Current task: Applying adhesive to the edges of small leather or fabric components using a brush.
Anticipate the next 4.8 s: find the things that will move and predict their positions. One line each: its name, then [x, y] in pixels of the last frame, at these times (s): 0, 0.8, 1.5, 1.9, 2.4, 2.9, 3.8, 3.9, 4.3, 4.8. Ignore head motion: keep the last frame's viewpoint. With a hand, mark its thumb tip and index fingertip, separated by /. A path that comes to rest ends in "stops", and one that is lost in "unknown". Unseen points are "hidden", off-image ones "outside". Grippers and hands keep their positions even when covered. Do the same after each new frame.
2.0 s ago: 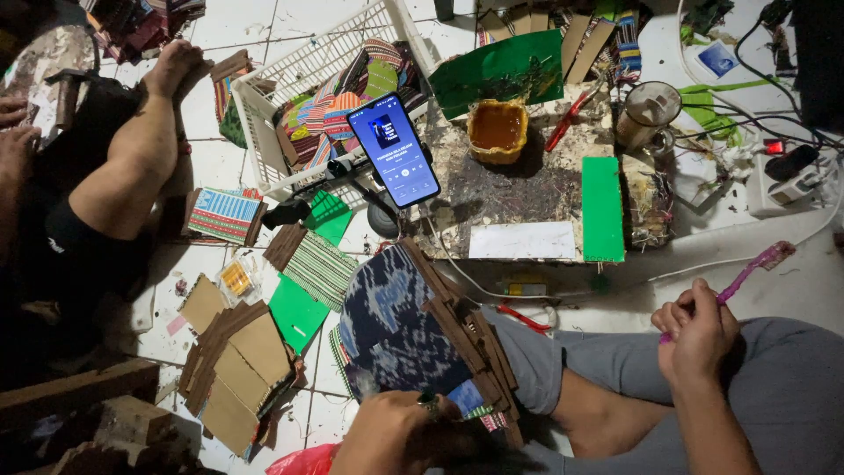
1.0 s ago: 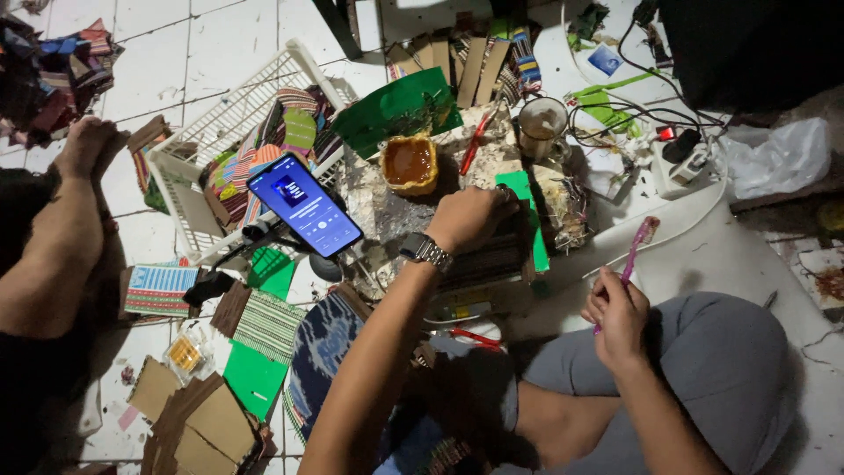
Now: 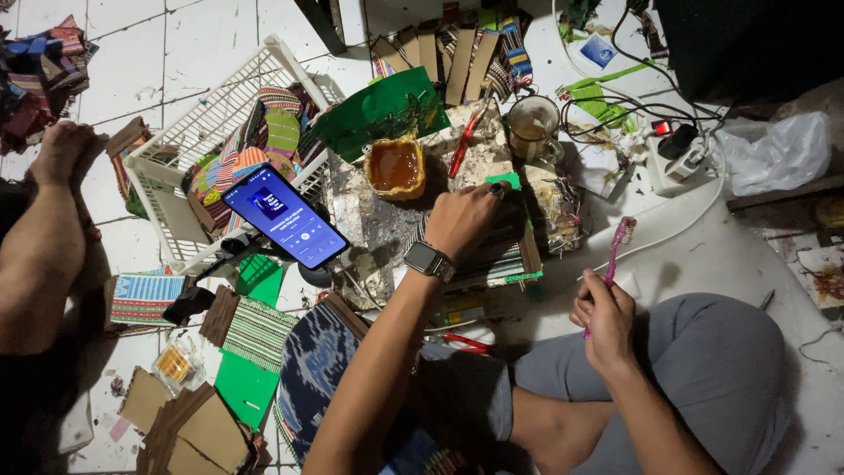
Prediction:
pink toothbrush: [609, 274] [610, 274] [607, 277] [604, 279] [606, 281] [606, 279] [600, 279] [589, 270] [540, 263] [535, 260]
stack of black-and-white striped fabric pieces with brown edges: [491, 243] [487, 242] [475, 242] [473, 243] [472, 244] [473, 243] [472, 244] stops
left hand: [483, 206]/[490, 201] [485, 207]/[485, 207] [491, 216]/[489, 219] [502, 231]/[508, 204] [503, 234]/[504, 208] [510, 233]/[511, 203] [508, 235]/[509, 208] [508, 233]/[510, 205] [506, 232]/[509, 205] [500, 223]/[474, 198]
right hand: [585, 274]/[581, 298] [587, 275]/[583, 299] [585, 274]/[579, 300] [583, 276]/[578, 301] [584, 279]/[578, 305] [583, 278]/[579, 304] [577, 277]/[562, 268] [568, 270]/[553, 250] [534, 266]/[524, 269] [532, 268]/[528, 272]

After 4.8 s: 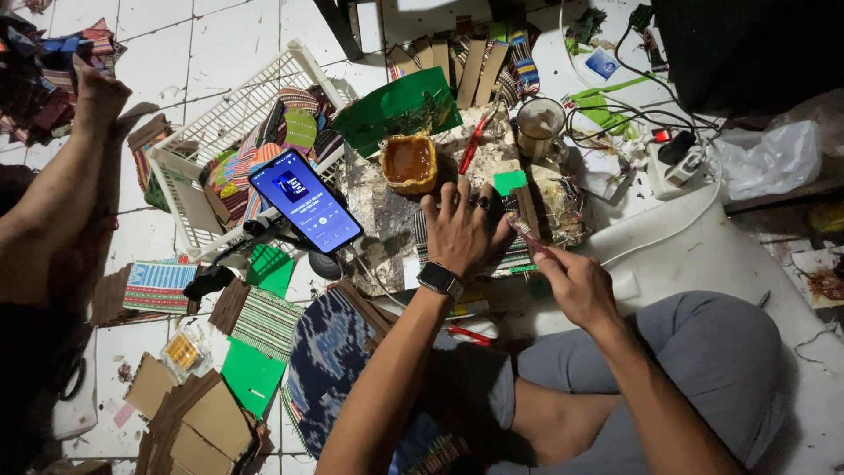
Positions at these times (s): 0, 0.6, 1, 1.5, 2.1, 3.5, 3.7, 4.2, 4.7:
pink toothbrush: [541, 251] [541, 250] [583, 250] [579, 215] [451, 154] [471, 141] [492, 170] [599, 185] [581, 204]
left hand: [508, 215]/[485, 189] [484, 220]/[489, 208] [511, 232]/[517, 203] [522, 240]/[514, 201] [527, 246]/[492, 226] [520, 236]/[493, 223] [521, 236]/[496, 220] [515, 224]/[510, 200] [518, 219]/[505, 205]
right hand: [538, 257]/[533, 263] [538, 256]/[533, 267] [564, 256]/[549, 236] [587, 230]/[574, 212] [448, 161]/[443, 152] [477, 143]/[461, 135] [497, 176]/[485, 168] [611, 194]/[600, 176] [586, 206]/[572, 196]

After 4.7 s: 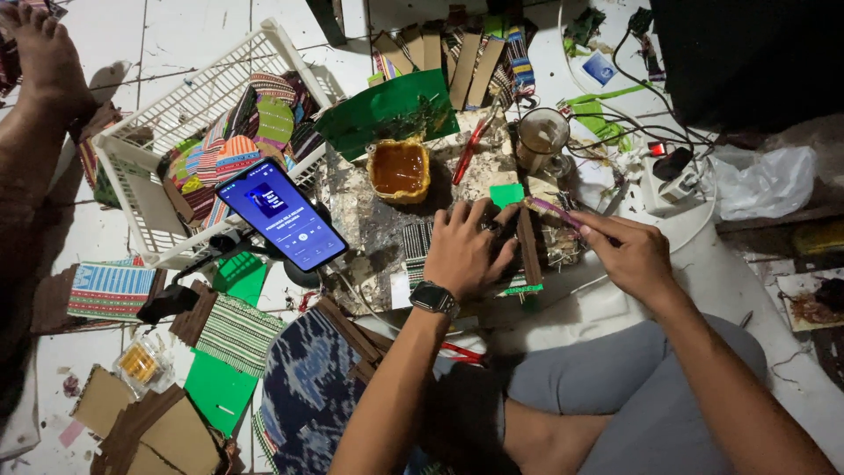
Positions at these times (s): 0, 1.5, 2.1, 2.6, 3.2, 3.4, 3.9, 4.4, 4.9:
pink toothbrush: [580, 224] [585, 238] [598, 279] [602, 301] [455, 171] [437, 167] [469, 171] [625, 225] [594, 264]
left hand: [516, 240]/[501, 222] [519, 248]/[517, 205] [522, 250]/[517, 204] [517, 246]/[516, 205] [511, 245]/[489, 239] [506, 259]/[489, 236] [509, 243]/[501, 222] [514, 244]/[510, 208] [521, 252]/[517, 205]
right hand: [585, 227]/[572, 215] [595, 243]/[578, 231] [606, 283]/[590, 273] [613, 305]/[598, 293] [463, 179]/[451, 172] [442, 181]/[429, 173] [481, 183]/[466, 175] [629, 231]/[624, 207] [602, 269]/[587, 258]

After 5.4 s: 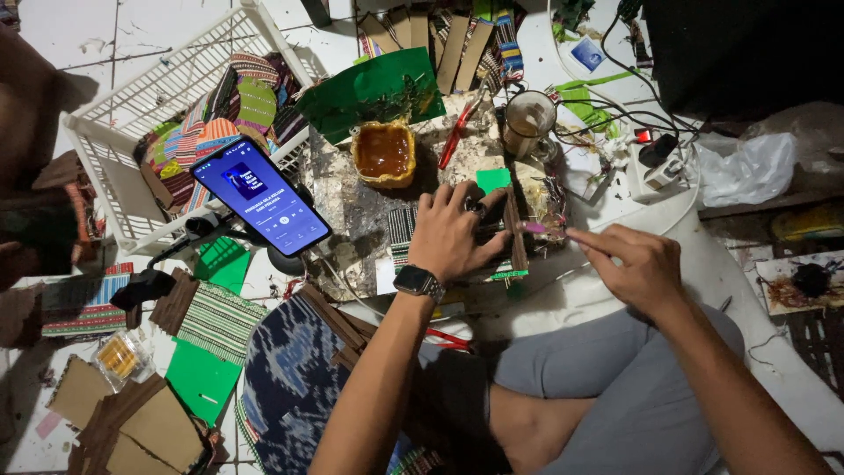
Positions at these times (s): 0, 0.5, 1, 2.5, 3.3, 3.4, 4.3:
pink toothbrush: [578, 235] [589, 264] [584, 267] [569, 206] [576, 241] [580, 253] [562, 188]
left hand: [504, 236]/[500, 194] [508, 233]/[501, 190] [500, 225]/[482, 207] [499, 225]/[499, 188] stops
right hand: [584, 244]/[570, 232] [596, 268]/[581, 256] [593, 272]/[578, 260] [582, 211]/[565, 198] [584, 249]/[569, 237] [586, 259]/[569, 246] [569, 194]/[555, 184]

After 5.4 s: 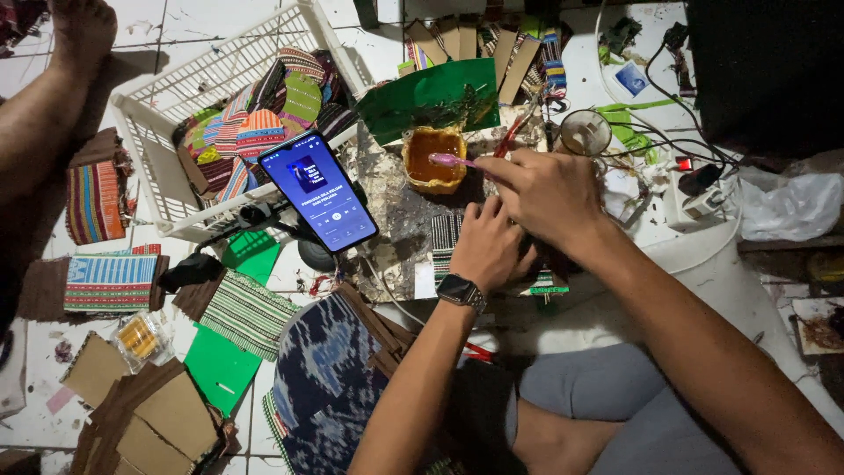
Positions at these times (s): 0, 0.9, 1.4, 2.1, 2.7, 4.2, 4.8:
pink toothbrush: [488, 166] [516, 152] [517, 176] [571, 157] [626, 235] [616, 251] [626, 287]
left hand: [534, 246]/[518, 227] [534, 243]/[518, 232] [535, 241]/[513, 238] [537, 240]/[537, 214] [541, 239]/[548, 204] [550, 243]/[550, 205] [550, 243]/[547, 211]
right hand: [495, 174]/[483, 167] [521, 165]/[510, 154] [523, 181]/[510, 174] [579, 163]/[570, 142] [632, 239]/[622, 222] [632, 259]/[613, 245] [639, 290]/[622, 279]

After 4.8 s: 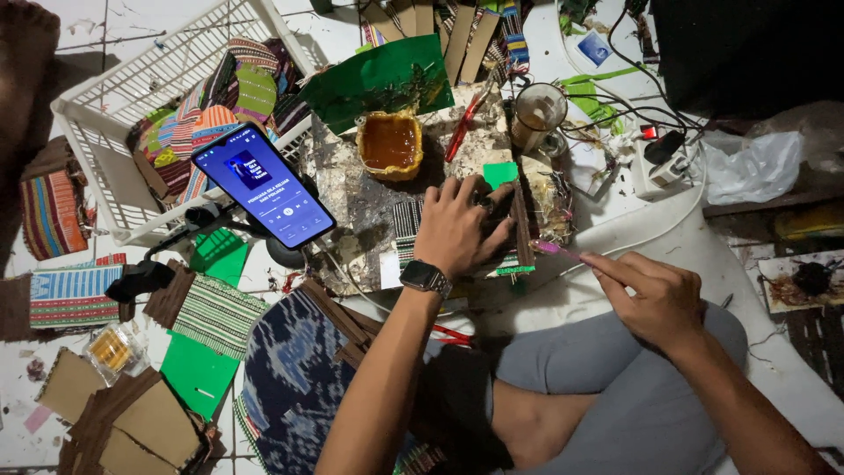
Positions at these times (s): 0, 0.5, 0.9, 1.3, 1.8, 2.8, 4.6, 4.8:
pink toothbrush: [589, 260] [590, 260] [591, 264] [572, 197] [586, 254] [641, 268] hidden hidden
stack of black-and-white striped fabric pieces with brown edges: [463, 234] [463, 233] [463, 230] [464, 232] [461, 233] [464, 226] [226, 307] [216, 313]
left hand: [511, 221]/[507, 189] [510, 221]/[505, 188] [508, 219]/[500, 193] [507, 218]/[509, 186] [506, 221]/[486, 205] [494, 216]/[493, 212] [197, 321]/[199, 327] [179, 336]/[184, 345]
right hand: [602, 262]/[584, 252] [599, 263]/[582, 253] [598, 268]/[583, 257] [578, 201]/[564, 189] [592, 261]/[577, 244] [650, 285]/[648, 266] unknown

